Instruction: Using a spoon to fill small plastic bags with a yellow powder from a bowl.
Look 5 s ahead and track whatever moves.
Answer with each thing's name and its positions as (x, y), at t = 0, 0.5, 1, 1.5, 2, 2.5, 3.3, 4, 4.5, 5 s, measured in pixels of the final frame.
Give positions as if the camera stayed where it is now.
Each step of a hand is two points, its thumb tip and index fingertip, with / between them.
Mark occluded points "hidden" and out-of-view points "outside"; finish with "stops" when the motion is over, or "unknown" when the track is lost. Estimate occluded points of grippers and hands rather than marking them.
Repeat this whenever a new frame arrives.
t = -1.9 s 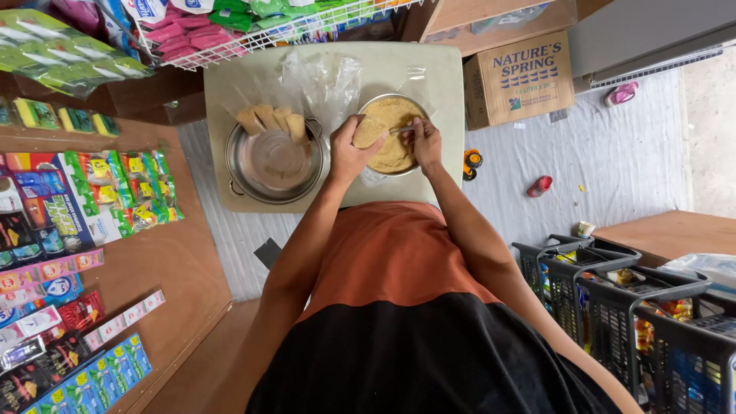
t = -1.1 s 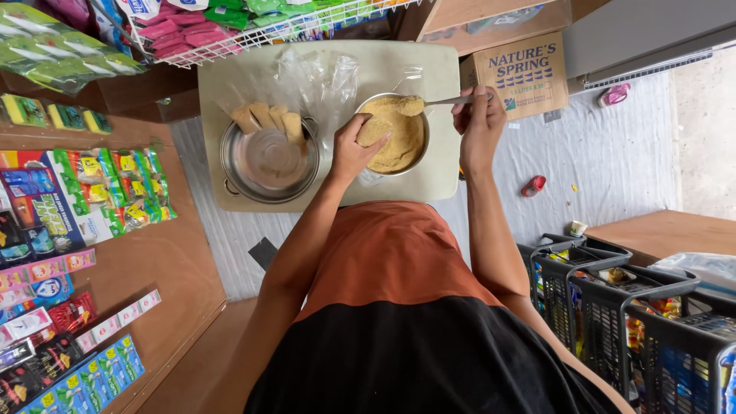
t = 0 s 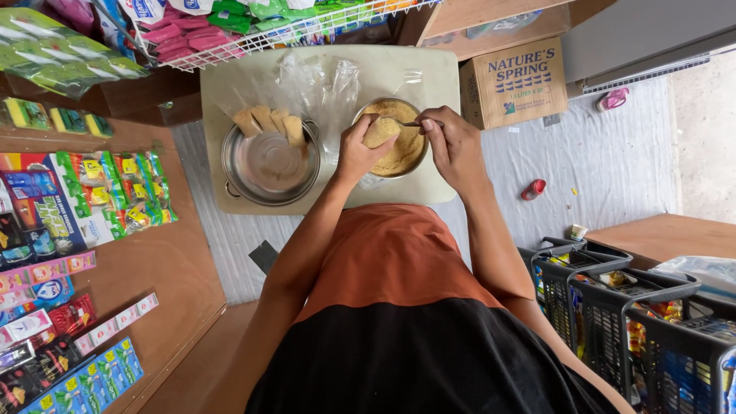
metal spoon: (411, 124) (407, 125) (399, 132) (396, 133) (404, 127) (408, 127) (394, 134) (412, 124) (415, 122) (396, 125)
small plastic bag of yellow powder: (379, 133) (377, 133) (377, 135) (376, 135) (377, 134) (377, 133) (375, 135) (379, 132) (376, 132) (361, 133)
left hand: (395, 135)/(383, 117) (392, 135)/(379, 117) (395, 136)/(382, 118) (394, 138)/(379, 117) (393, 135)/(381, 120) (391, 135)/(376, 116) (392, 137)/(380, 117) (392, 137)/(379, 119) (392, 133)/(378, 117) (375, 136)/(360, 117)
right hand: (427, 119)/(422, 119) (433, 129)/(431, 130) (413, 131)/(409, 131) (406, 130)/(403, 129) (419, 127)/(416, 126) (435, 128)/(431, 129) (411, 132)/(408, 132) (444, 122)/(437, 124) (458, 125)/(447, 126) (413, 113)/(407, 118)

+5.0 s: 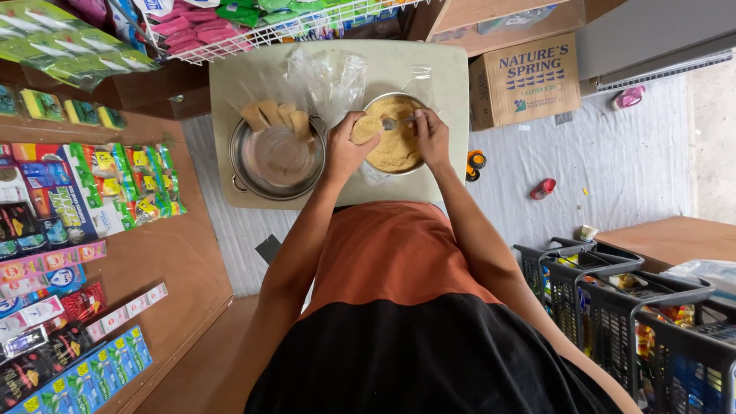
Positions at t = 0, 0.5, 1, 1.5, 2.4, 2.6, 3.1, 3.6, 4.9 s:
metal spoon: (401, 122) (395, 131) (433, 108) (410, 123) (443, 110) (419, 134) (424, 135) hidden hidden
small plastic bag of yellow powder: (366, 130) (362, 133) (370, 134) (380, 134) (387, 131) (389, 130) (391, 131) (396, 131) (399, 129)
left hand: (380, 133)/(365, 114) (377, 136)/(362, 117) (383, 137)/(369, 118) (393, 137)/(380, 117) (402, 135)/(387, 116) (403, 135)/(389, 115) (407, 136)/(392, 116) (412, 138)/(400, 119) (415, 139)/(406, 116)
right hand: (419, 111)/(412, 115) (410, 118)/(401, 127) (475, 91)/(457, 101) (429, 113)/(423, 118) (476, 97)/(462, 105) (433, 123)/(430, 128) (436, 109)/(436, 106) (409, 120)/(413, 114) (411, 113)/(416, 109)

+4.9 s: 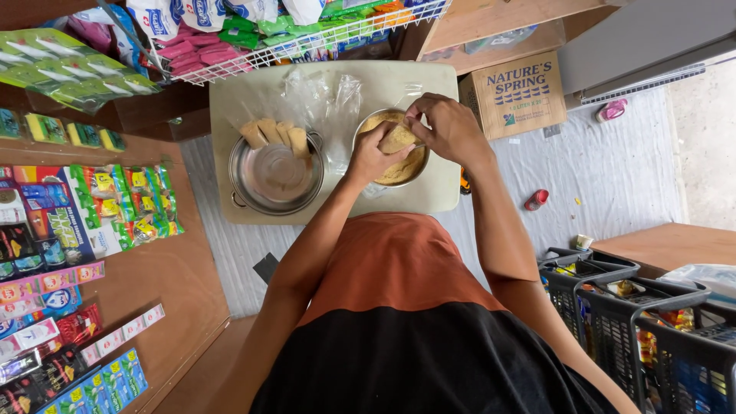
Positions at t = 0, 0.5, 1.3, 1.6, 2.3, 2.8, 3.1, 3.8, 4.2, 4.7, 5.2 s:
small plastic bag of yellow powder: (397, 138) (397, 138) (400, 132) (401, 130) (406, 131) (405, 127) (391, 135) (404, 105) (396, 105) (392, 107) (366, 106)
left hand: (412, 148)/(403, 126) (415, 149)/(401, 135) (387, 141)/(380, 136) (396, 150)/(382, 114) (405, 109)/(418, 104) (386, 117)/(377, 78) (389, 120)/(395, 117) (372, 150)/(376, 145) (358, 93)/(377, 94) (401, 53)/(415, 55) (347, 17)/(371, 20)
right hand: (408, 122)/(412, 119) (409, 122)/(414, 119) (417, 122)/(420, 121) (419, 118)/(423, 119) (397, 156)/(396, 139) (394, 153)/(393, 133) (382, 154)/(385, 128) (429, 55)/(405, 53) (417, 58)/(395, 55) (399, 82)/(387, 79) (352, 134)/(349, 113)

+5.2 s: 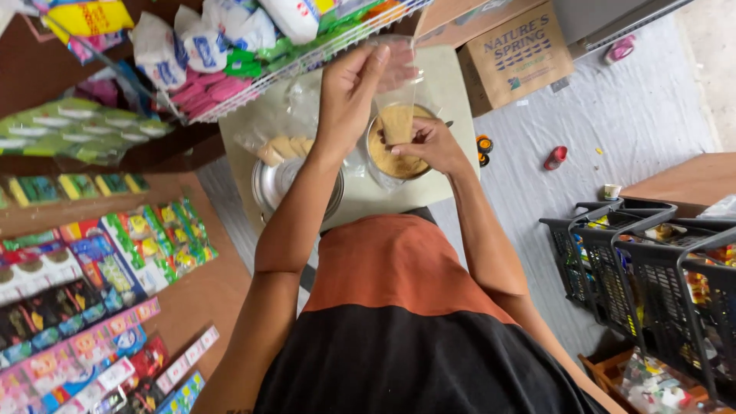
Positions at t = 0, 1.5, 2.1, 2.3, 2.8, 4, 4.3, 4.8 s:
small plastic bag of yellow powder: (397, 118) (280, 140) (270, 138) stops
empty clear plastic bag: hidden hidden hidden hidden hidden (357, 109) (376, 107) (412, 112)
left hand: (382, 51)/(403, 46) (280, 121)/(284, 118) (259, 109)/(261, 104) (260, 112)/(261, 111) (363, 131)/(357, 119) (361, 110)/(357, 106) (376, 110)/(367, 101) (372, 136)/(373, 115)
right hand: (392, 152)/(384, 131) (383, 147)/(377, 134) (392, 139)/(387, 129) (393, 140)/(388, 131) (404, 146)/(399, 138) (409, 140)/(403, 131) (412, 122)/(406, 115) (456, 99)/(450, 102)

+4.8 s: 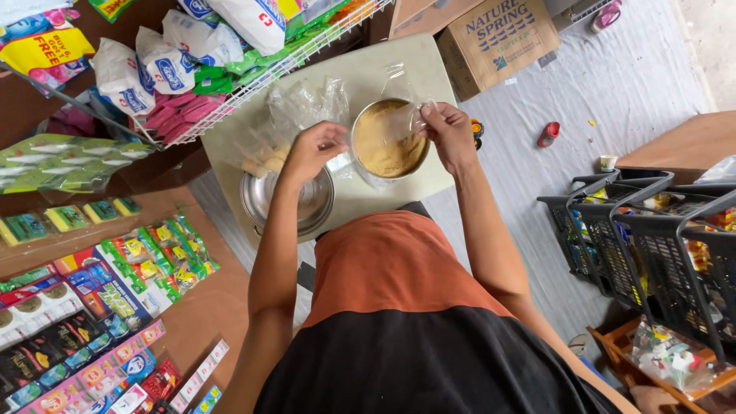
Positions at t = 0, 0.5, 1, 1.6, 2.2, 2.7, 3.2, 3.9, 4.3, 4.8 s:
empty clear plastic bag: (385, 125) (372, 116) (373, 120) (372, 113) (372, 110) (366, 113) (381, 127) (369, 133) (381, 121) (365, 123)
left hand: (349, 154)/(347, 133) (315, 112)/(316, 107) (320, 109)/(313, 96) (364, 104)/(374, 96) (356, 100)/(372, 96) (326, 88)/(338, 75) (367, 111)/(369, 103) (375, 135)/(367, 129) (349, 141)/(350, 127) (310, 122)/(314, 119)
right hand: (428, 109)/(423, 112) (435, 116)/(434, 112) (433, 121)/(428, 119) (423, 125)/(416, 124) (414, 133)/(407, 131) (409, 138)/(405, 137) (398, 140)/(406, 135) (373, 136)/(374, 129) (421, 100)/(424, 100) (415, 113)/(419, 92)

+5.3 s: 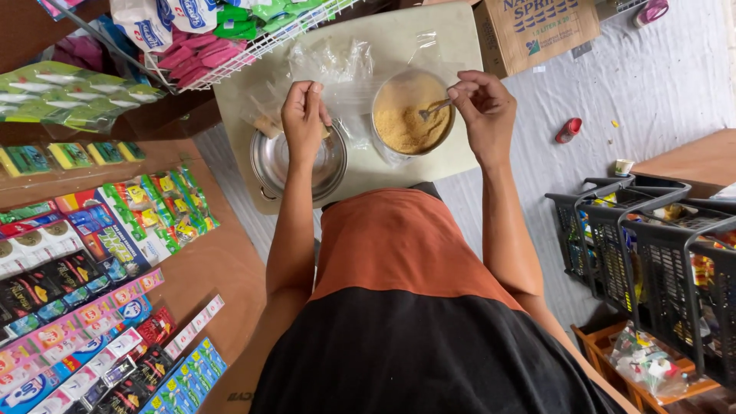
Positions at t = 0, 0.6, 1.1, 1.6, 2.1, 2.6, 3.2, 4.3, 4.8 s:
empty clear plastic bag: (385, 94) (388, 102) (404, 103) (409, 106) (412, 107) (404, 106) (407, 107) (420, 118) (416, 109)
left hand: (317, 87)/(323, 93) (332, 101)/(336, 97) (403, 112)/(391, 88) (400, 116)/(393, 100) (400, 119)/(392, 104) (384, 120)/(378, 107) (403, 129)/(393, 108) (415, 138)/(405, 110) (404, 124)/(394, 109)
right hand: (452, 92)/(460, 77) (447, 92)/(452, 77) (408, 110)/(416, 88) (411, 132)/(420, 106) (418, 130)/(417, 115) (419, 124)/(419, 114) (405, 133)/(404, 121) (405, 136)/(405, 120) (417, 128)/(441, 98)

